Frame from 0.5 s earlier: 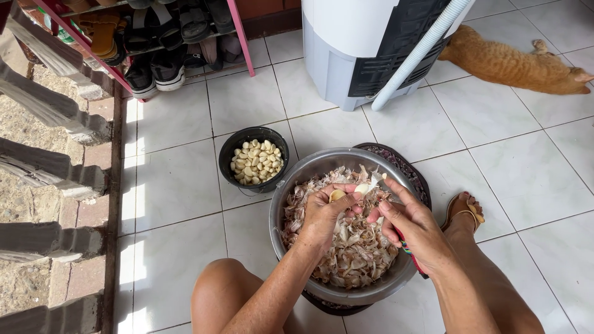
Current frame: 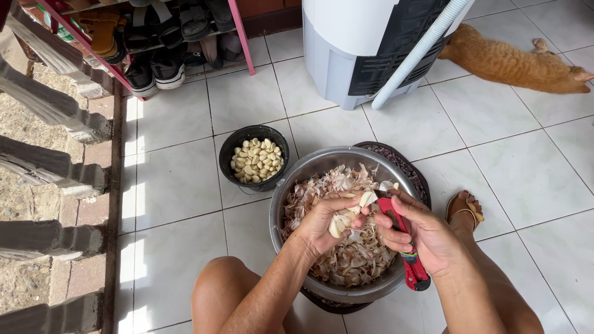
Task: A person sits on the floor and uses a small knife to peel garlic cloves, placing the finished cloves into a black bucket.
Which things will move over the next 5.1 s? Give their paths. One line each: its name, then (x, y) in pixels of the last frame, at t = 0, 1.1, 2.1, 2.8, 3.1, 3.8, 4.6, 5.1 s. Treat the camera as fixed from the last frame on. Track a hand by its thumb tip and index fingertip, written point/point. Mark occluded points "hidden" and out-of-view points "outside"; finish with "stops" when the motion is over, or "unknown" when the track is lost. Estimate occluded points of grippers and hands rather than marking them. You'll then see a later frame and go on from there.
small red-handled knife: (401, 234) (400, 210) (409, 209) (406, 210) (400, 214) (401, 211) (411, 199) (410, 202)
handful of garlic cloves: (353, 213) (359, 211) (370, 206) (363, 203) (357, 203) (368, 205) (336, 208) (363, 199)
left hand: (361, 199)/(370, 196) (367, 199)/(371, 206) (375, 209)/(381, 198) (375, 203)/(383, 195) (357, 192)/(369, 194) (365, 199)/(375, 215) (338, 197)/(349, 171) (376, 211)/(374, 193)
right hand: (393, 199)/(379, 194) (367, 213)/(381, 203) (381, 206)/(384, 200) (380, 204)/(381, 195) (376, 205)/(376, 205) (377, 208)/(377, 204) (395, 198)/(391, 193) (389, 196)/(389, 188)

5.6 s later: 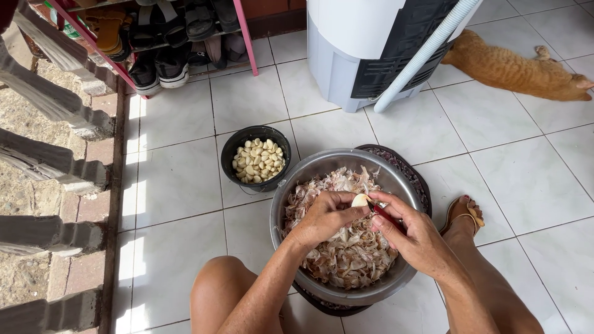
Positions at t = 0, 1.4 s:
small red-handled knife: (388, 217) (401, 232)
left hand: (369, 210)/(375, 207) (367, 209)/(364, 190)
right hand: (376, 220)/(367, 194) (391, 200)/(377, 187)

